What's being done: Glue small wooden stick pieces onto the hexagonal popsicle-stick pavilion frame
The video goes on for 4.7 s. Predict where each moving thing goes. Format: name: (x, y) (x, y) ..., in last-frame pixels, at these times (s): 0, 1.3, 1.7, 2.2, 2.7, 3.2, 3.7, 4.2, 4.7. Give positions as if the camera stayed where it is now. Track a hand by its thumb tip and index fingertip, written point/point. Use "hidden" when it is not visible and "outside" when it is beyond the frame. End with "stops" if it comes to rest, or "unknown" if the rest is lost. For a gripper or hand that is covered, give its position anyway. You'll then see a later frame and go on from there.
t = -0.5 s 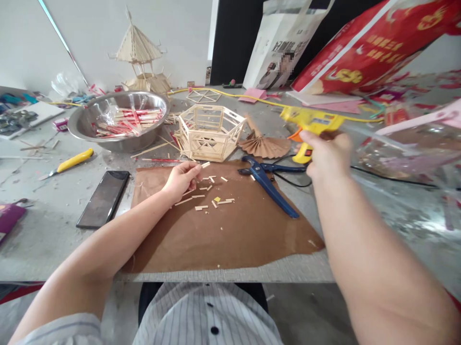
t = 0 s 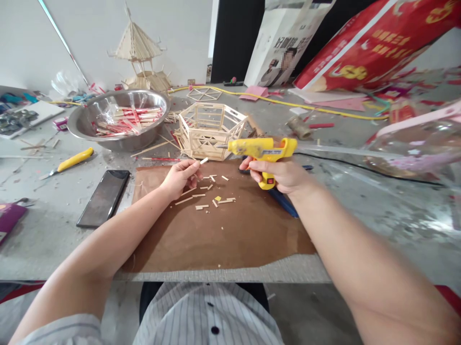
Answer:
yellow hot glue gun: (265, 153) (256, 160) stops
right hand: (248, 164)/(248, 164) (239, 168)/(248, 173) stops

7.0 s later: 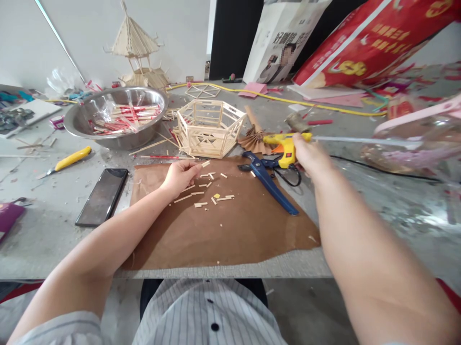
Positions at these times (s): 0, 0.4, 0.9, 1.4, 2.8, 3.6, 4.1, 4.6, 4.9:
right hand: (293, 136)/(286, 156) (279, 139)/(281, 142) (229, 131)/(225, 129) (218, 139)/(215, 134) (210, 164)/(203, 162) (210, 164)/(203, 163) stops

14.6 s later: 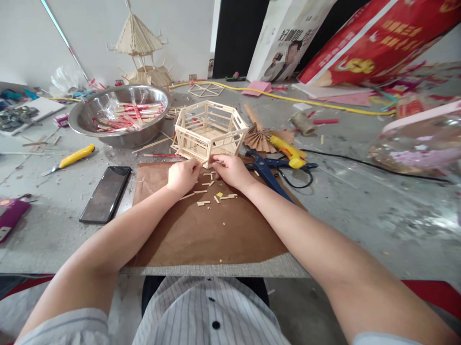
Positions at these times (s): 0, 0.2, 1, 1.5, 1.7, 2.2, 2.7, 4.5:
right hand: (213, 165)/(206, 163) (213, 165)/(207, 163) (213, 165)/(207, 164) (213, 165)/(206, 165) (213, 165)/(207, 164) (213, 165)/(207, 164) (213, 166)/(207, 163) (204, 175)/(208, 177)

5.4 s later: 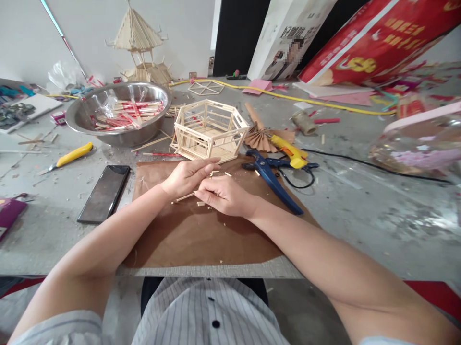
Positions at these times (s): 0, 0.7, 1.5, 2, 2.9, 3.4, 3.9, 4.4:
left hand: (212, 166)/(218, 166) (216, 163)/(207, 179) (207, 169)/(217, 155) (180, 149)/(186, 143) (162, 134)/(173, 133) (162, 135)/(171, 132) (167, 152)/(170, 151) (167, 160)/(166, 159)
right hand: (197, 193)/(210, 201) (210, 162)/(202, 179) (206, 166)/(205, 171) (228, 143)/(238, 163) (211, 166)/(211, 158) (212, 165)/(210, 157) (217, 164)/(213, 159) (220, 164)/(220, 165)

